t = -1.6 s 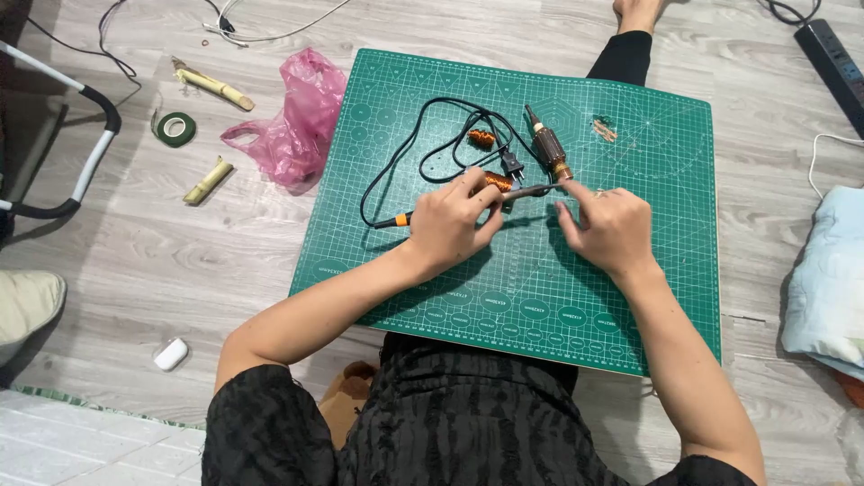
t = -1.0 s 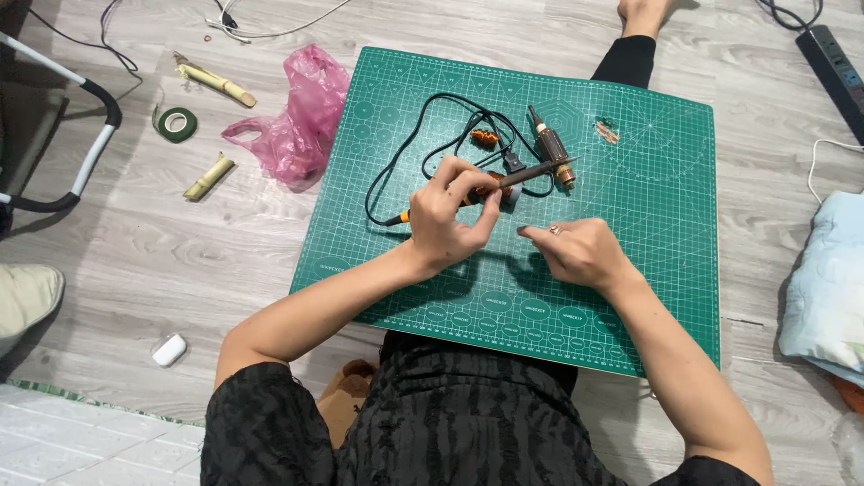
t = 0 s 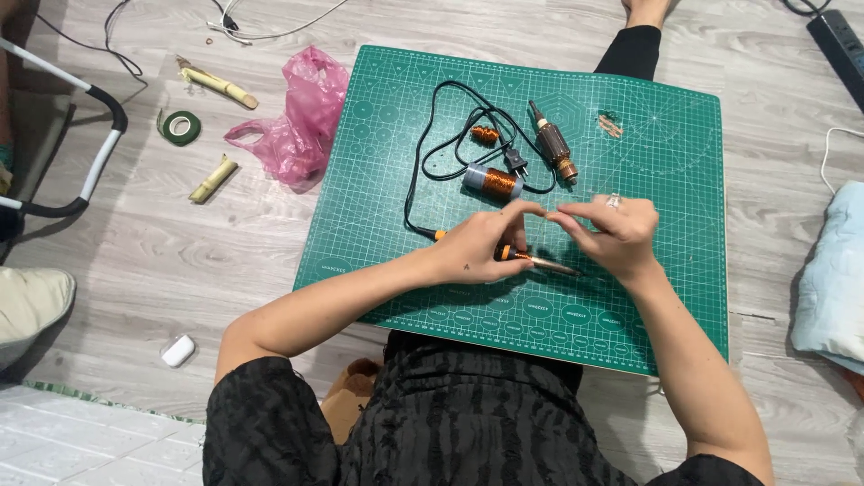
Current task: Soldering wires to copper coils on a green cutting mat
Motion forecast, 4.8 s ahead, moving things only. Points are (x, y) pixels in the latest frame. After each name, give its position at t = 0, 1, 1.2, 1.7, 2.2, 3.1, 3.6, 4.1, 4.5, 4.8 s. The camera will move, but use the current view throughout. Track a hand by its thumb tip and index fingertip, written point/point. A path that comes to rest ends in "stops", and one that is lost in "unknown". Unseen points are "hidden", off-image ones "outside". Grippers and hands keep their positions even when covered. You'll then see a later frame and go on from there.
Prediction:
orange and black corded soldering iron: (510, 252) (502, 231) (516, 253) (507, 248) (508, 255) (516, 260) (513, 248) (486, 185) (488, 196) (519, 257)
left hand: (526, 261)/(543, 213) (528, 239)/(528, 234) (524, 261)/(529, 254) (518, 256)/(520, 243) (519, 263)/(539, 221) (527, 271)/(548, 203) (530, 259)/(532, 243) (505, 184)/(499, 175) (511, 196)/(511, 189) (530, 266)/(532, 259)
right hand: (555, 209)/(556, 208) (557, 220)/(531, 219) (568, 199)/(537, 200) (555, 204)/(569, 209) (556, 198)/(568, 213) (556, 202)/(567, 216) (559, 207)/(575, 218) (567, 209)/(543, 209) (557, 214)/(521, 212) (559, 213)/(529, 215)

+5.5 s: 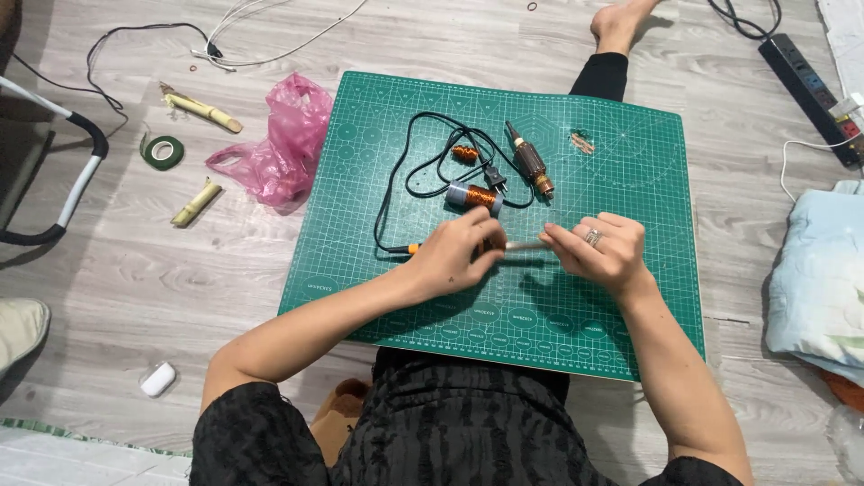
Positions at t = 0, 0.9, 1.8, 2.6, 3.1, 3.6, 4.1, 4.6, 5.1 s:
orange and black corded soldering iron: (493, 247) (499, 255) (480, 224) (500, 278) (494, 270) (489, 230) (503, 224) (509, 238) (504, 240)
left hand: (500, 251)/(500, 245) (512, 262)/(518, 249) (485, 227)/(489, 223) (507, 285)/(519, 260) (507, 276)/(509, 260) (499, 230)/(496, 232) (517, 226)/(513, 224) (522, 248)/(518, 238) (516, 251)/(518, 225)
right hand: (550, 229)/(546, 226) (539, 222)/(519, 220) (543, 224)/(542, 229) (530, 228)/(530, 226) (527, 237)/(547, 234) (542, 225)/(538, 226) (526, 226)/(525, 236) (524, 211)/(533, 217) (544, 225)/(561, 230)

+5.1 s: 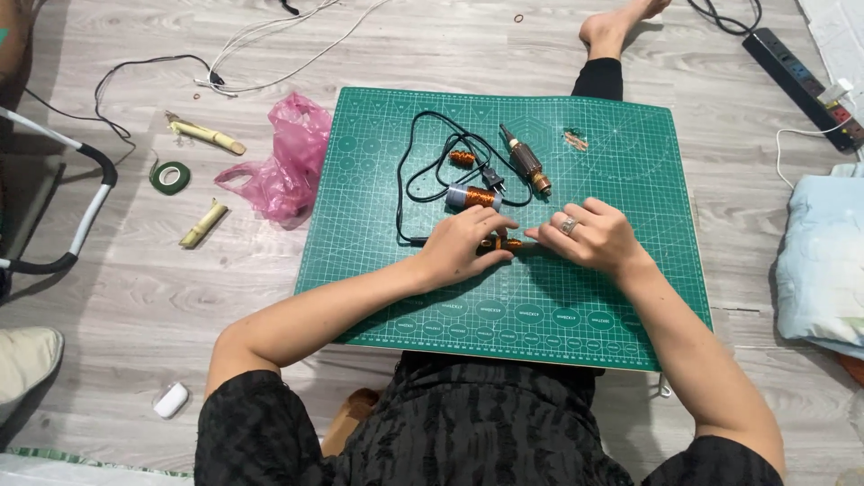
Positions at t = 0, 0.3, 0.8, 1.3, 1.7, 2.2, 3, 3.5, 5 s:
orange and black corded soldering iron: (499, 243) (497, 233) (490, 211) (511, 253) (504, 251) (498, 238) (504, 243) (507, 272) (512, 275)
left hand: (512, 253)/(512, 228) (512, 239)/(511, 226) (499, 212)/(505, 209) (517, 260)/(523, 250) (511, 258)/(524, 224) (505, 244)/(504, 239) (515, 249)/(515, 245) (516, 281)/(530, 224) (532, 290)/(536, 269)
right hand: (536, 225)/(553, 230) (537, 225)/(552, 227) (547, 221)/(537, 218) (529, 227)/(530, 221) (537, 226)/(564, 234) (542, 226)/(557, 233) (527, 229)/(524, 234) (544, 214)/(570, 225) (542, 198)/(563, 220)

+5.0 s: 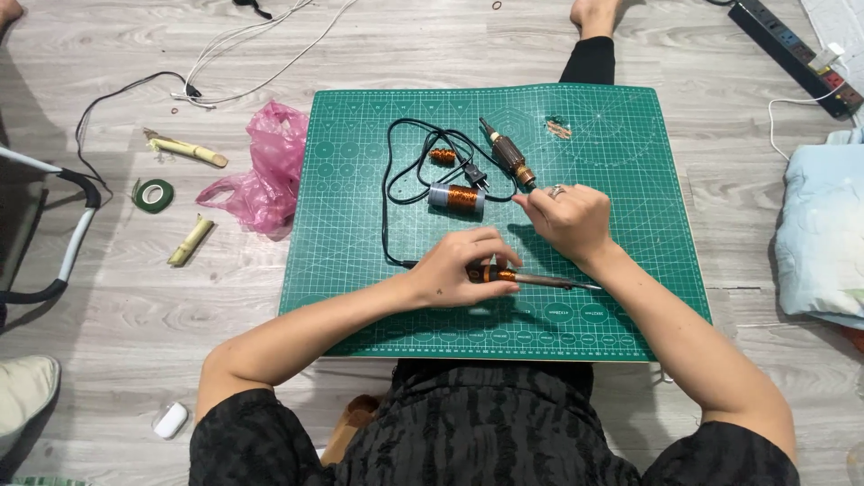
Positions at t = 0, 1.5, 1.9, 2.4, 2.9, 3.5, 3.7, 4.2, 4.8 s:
orange and black corded soldering iron: (494, 273) (461, 200) (469, 231) (492, 292) (485, 274) (467, 227) (463, 206) (490, 270) (487, 266)
left hand: (516, 286)/(518, 265) (472, 203)/(473, 188) (487, 238)/(491, 224) (498, 299)/(508, 292) (491, 284)/(511, 230) (485, 232)/(482, 223) (476, 206)/(479, 193) (502, 279)/(504, 272) (500, 276)/(501, 259)
right hand: (521, 192)/(545, 212) (500, 284)/(520, 289) (516, 249)/(531, 250) (530, 206)/(549, 220) (537, 221)/(554, 225) (529, 248)/(543, 244) (520, 238)/(531, 241) (516, 210)/(520, 218) (520, 209)/(518, 212)

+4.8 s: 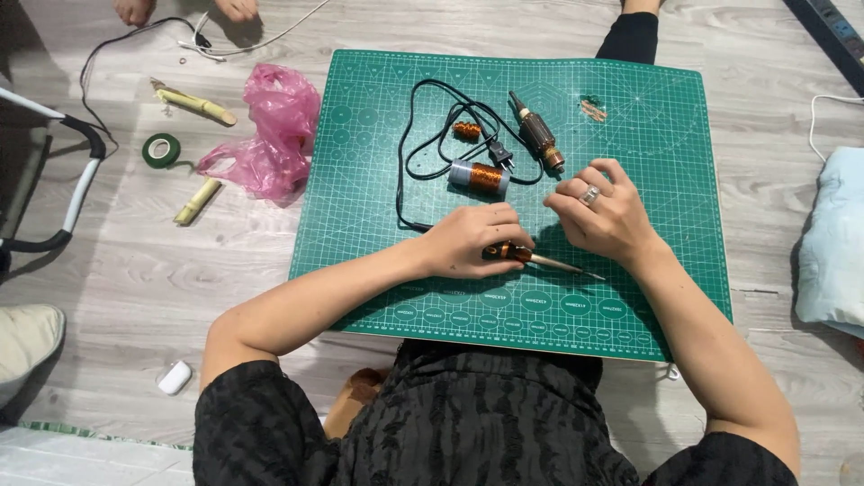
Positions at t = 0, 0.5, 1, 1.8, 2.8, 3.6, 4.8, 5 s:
orange and black corded soldering iron: (510, 251) (510, 243) (506, 233) (505, 231) (499, 210) (496, 201) (505, 242) (503, 231)
left hand: (523, 262)/(527, 245) (519, 250)/(529, 225) (515, 245)/(519, 226) (517, 241)/(515, 228) (515, 214)/(517, 204) (512, 203)/(516, 191) (520, 252)/(524, 208) (521, 242)/(514, 228)
right hand: (553, 194)/(550, 196) (551, 235)/(549, 228) (549, 223)/(549, 224) (553, 198)/(547, 198) (552, 195)/(543, 189) (542, 209)/(521, 214) (544, 200)/(545, 203) (546, 212)/(546, 212)

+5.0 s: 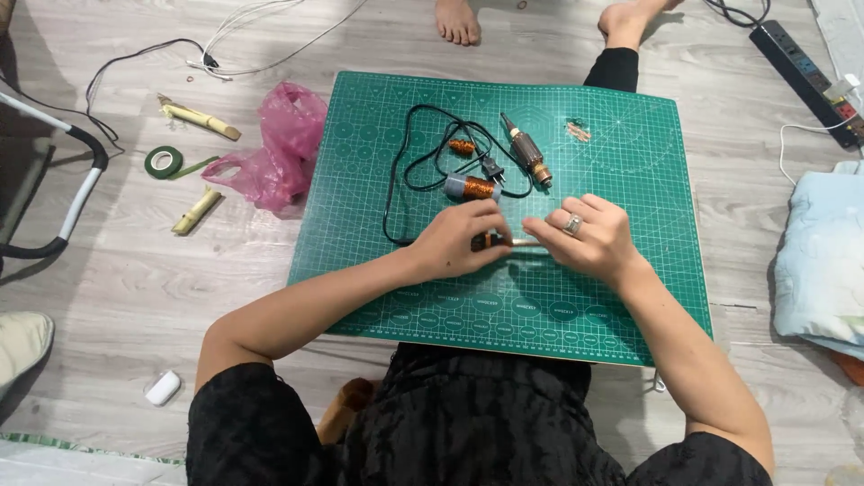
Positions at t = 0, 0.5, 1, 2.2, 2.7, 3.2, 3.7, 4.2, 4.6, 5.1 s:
orange and black corded soldering iron: (493, 240) (482, 203) (494, 232) (495, 250) (494, 250) (494, 250) (495, 249) (495, 258) (498, 272) (494, 262)
left hand: (509, 250)/(503, 237) (498, 206)/(498, 199) (508, 236)/(507, 227) (506, 259)/(505, 244) (506, 258)/(502, 246) (507, 259)/(503, 248) (502, 258)/(512, 226) (508, 269)/(507, 251) (509, 276)/(509, 268) (503, 268)/(503, 258)
right hand: (533, 221)/(533, 222) (533, 219)/(511, 215) (525, 219)/(509, 211) (528, 217)/(537, 226) (526, 221)/(537, 231) (525, 226)/(537, 234) (528, 216)/(533, 225) (524, 213)/(536, 222) (520, 216)/(533, 227) (530, 209)/(535, 218)

